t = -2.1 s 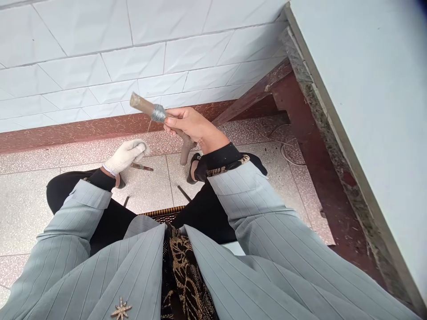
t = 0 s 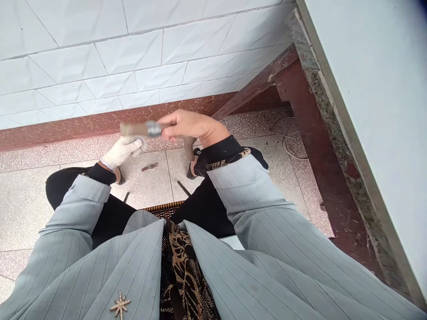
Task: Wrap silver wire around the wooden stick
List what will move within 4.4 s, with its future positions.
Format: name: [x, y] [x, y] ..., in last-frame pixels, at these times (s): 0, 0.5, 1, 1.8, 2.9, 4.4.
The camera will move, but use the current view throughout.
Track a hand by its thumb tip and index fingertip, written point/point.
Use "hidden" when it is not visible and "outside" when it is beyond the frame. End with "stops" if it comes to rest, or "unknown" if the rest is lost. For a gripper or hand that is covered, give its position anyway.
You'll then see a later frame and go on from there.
crooked wooden stick: [164, 129] [170, 120] [165, 130] [169, 126] [169, 126] [170, 131]
silver wire: [153, 129] [159, 120] [155, 130] [159, 127] [158, 126] [159, 133]
short reddish-brown stick: [149, 167] [140, 166] [141, 166] [142, 167] [143, 169] [138, 170]
left hand: [146, 143]/[144, 150] [148, 152]/[145, 156] unknown
right hand: [155, 138]/[154, 139] [166, 127]/[167, 127] [156, 141]/[154, 142] [166, 132]/[166, 130] [165, 132]/[166, 130] [166, 138]/[166, 138]

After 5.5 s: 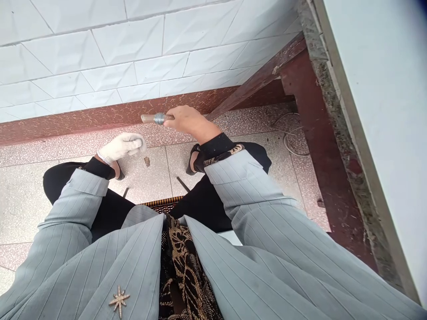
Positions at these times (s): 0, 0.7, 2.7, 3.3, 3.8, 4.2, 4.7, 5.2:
crooked wooden stick: [170, 117] [163, 122] [163, 122] [165, 129] [159, 127] [160, 118] [165, 155] [165, 109]
silver wire: [159, 118] [153, 123] [152, 118] [156, 127] [147, 125] [150, 112] [159, 160] [155, 105]
short reddish-brown stick: [147, 161] hidden [147, 153] [147, 154] [153, 150] [137, 156] [148, 164] [141, 160]
left hand: [146, 142]/[144, 151] [142, 133]/[140, 141] [137, 123]/[148, 137] [132, 125]/[131, 126] [147, 138]/[145, 136] [146, 137]/[147, 141] [147, 148]/[147, 150] [154, 147]/[151, 152]
right hand: [165, 124]/[167, 123] [159, 130]/[159, 131] [153, 126]/[157, 130] [152, 135]/[159, 137] [149, 133]/[155, 134] [146, 116]/[155, 121] [168, 158]/[166, 161] [156, 113]/[155, 117]

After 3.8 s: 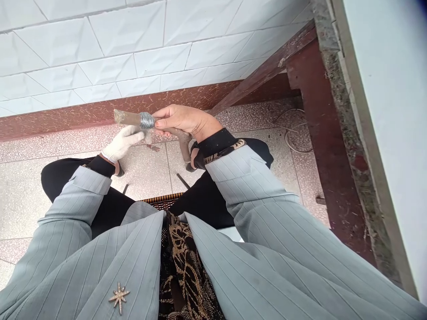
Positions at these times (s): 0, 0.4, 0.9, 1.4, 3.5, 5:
crooked wooden stick: [159, 123] [160, 113] [165, 151] [165, 104] [169, 104] [169, 97]
silver wire: [147, 120] [149, 107] [159, 157] [154, 100] [158, 102] [162, 88]
short reddish-brown stick: [152, 146] [136, 152] [147, 160] [140, 157] [142, 153] [142, 153]
left hand: [147, 134]/[144, 132] [145, 133]/[147, 137] [147, 144]/[146, 146] [153, 143]/[151, 149] [150, 139]/[147, 147] [140, 127]/[145, 135]
right hand: [149, 129]/[154, 130] [145, 111]/[154, 116] [168, 155]/[166, 157] [156, 108]/[155, 112] [156, 116]/[159, 120] [167, 102]/[167, 103]

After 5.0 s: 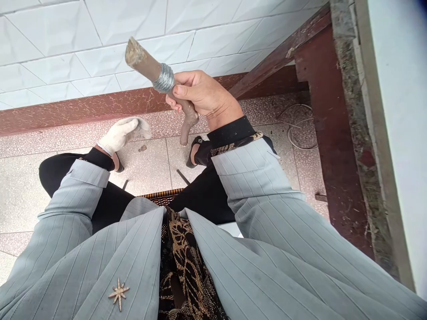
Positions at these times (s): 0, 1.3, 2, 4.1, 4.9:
crooked wooden stick: [171, 88] [169, 132] [163, 108] [162, 121] [162, 107]
silver wire: [163, 78] [160, 138] [150, 107] [151, 125] [151, 104]
short reddish-brown stick: [142, 148] [139, 145] [147, 153] [161, 145] [149, 143]
left hand: [140, 121]/[146, 130] [142, 128]/[144, 129] [149, 127]/[151, 128] [148, 140]/[151, 125] [144, 126]/[147, 130]
right hand: [169, 94]/[168, 95] [169, 140]/[165, 140] [157, 114]/[156, 109] [158, 130]/[157, 130] [153, 112]/[155, 114]

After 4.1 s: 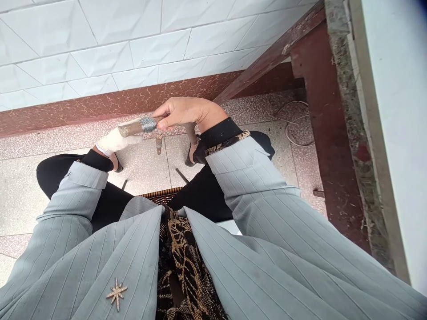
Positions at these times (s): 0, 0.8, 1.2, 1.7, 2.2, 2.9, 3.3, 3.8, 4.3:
crooked wooden stick: [159, 120] [158, 106] [167, 108] [161, 93] [166, 107] [159, 125] [160, 104] [160, 139] [166, 95]
silver wire: [148, 124] [148, 104] [156, 108] [152, 85] [155, 108] [148, 130] [149, 103] [151, 145] [156, 93]
short reddish-brown stick: [159, 144] [146, 142] [139, 153] [129, 136] [141, 163] [145, 157] [148, 154] [134, 155] [147, 146]
left hand: [145, 139]/[149, 124] [141, 126]/[145, 130] [143, 136]/[146, 140] [140, 126]/[142, 130] [148, 138]/[148, 143] [139, 122]/[136, 130] [148, 138]/[148, 141] [140, 131]/[140, 134] [148, 138]/[147, 143]
right hand: [156, 129]/[155, 130] [150, 111]/[152, 113] [161, 117]/[165, 115] [153, 102]/[155, 102] [161, 115]/[165, 114] [157, 132]/[156, 134] [159, 113]/[157, 112] [161, 142]/[160, 145] [160, 104]/[157, 106]

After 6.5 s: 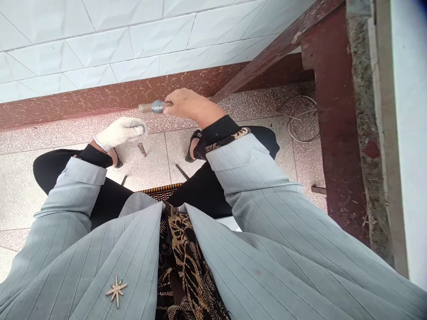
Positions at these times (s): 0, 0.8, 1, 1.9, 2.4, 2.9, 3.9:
crooked wooden stick: [168, 106] [168, 79] [167, 95] [171, 70] [166, 123] [160, 115] [160, 81]
silver wire: [157, 107] [159, 70] [157, 95] [164, 54] [158, 128] [149, 119] [151, 66]
short reddish-brown stick: [142, 149] [136, 143] [138, 141] [138, 136] [135, 146] [136, 136] [135, 141]
left hand: [149, 131]/[145, 138] [146, 124]/[144, 131] [146, 127]/[144, 134] [145, 123]/[144, 130] [145, 128]/[142, 134] [141, 118]/[138, 124] [141, 124]/[143, 129]
right hand: [166, 113]/[168, 113] [153, 81]/[162, 88] [165, 104]/[166, 105] [159, 67]/[161, 79] [168, 129]/[171, 131] [156, 127]/[154, 125] [151, 84]/[157, 88]

